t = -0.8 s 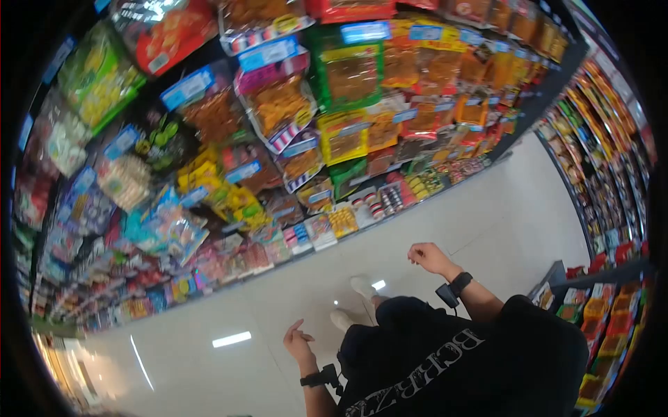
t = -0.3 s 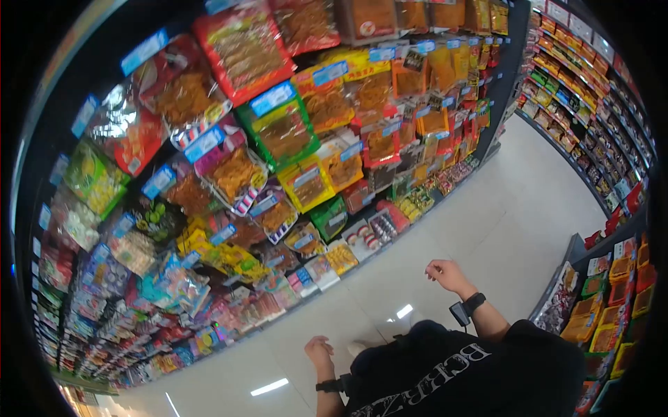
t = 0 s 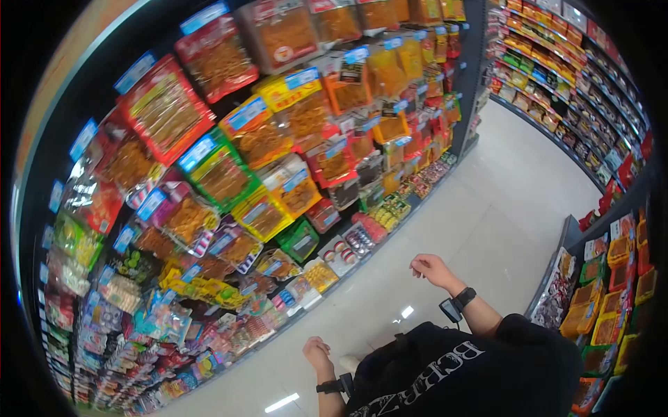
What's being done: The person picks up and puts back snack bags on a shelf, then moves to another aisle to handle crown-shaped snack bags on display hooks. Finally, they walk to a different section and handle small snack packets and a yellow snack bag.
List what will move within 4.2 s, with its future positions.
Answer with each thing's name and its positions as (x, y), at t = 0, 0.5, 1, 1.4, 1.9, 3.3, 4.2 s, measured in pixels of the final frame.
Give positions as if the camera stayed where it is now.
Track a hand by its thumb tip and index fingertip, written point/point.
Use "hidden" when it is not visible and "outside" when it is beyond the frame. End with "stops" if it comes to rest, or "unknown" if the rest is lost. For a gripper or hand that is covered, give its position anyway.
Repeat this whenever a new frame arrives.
left hand: (315, 343)/(322, 340) (360, 264)/(365, 262) (380, 203)/(384, 204) (383, 194)/(387, 194) (416, 185)/(416, 187) (427, 183)/(431, 189) (498, 152)/(500, 157)
right hand: (414, 265)/(412, 269) (463, 226)/(460, 230) (455, 172)/(453, 175) (426, 134)/(425, 135) (401, 132)/(402, 131) (456, 133)/(455, 132) (510, 125)/(509, 128)

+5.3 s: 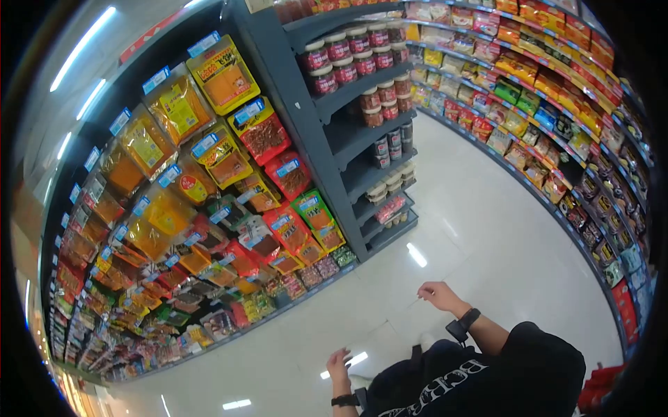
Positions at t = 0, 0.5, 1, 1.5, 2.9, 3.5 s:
left hand: (341, 352)/(344, 349) (345, 387)/(341, 376) outside outside (159, 416)/(161, 414) (128, 402)/(131, 401)
right hand: (420, 295)/(419, 296) (411, 301)/(399, 302) (311, 350)/(301, 356) (242, 367)/(238, 373) (144, 381)/(148, 384) (118, 376)/(121, 376)

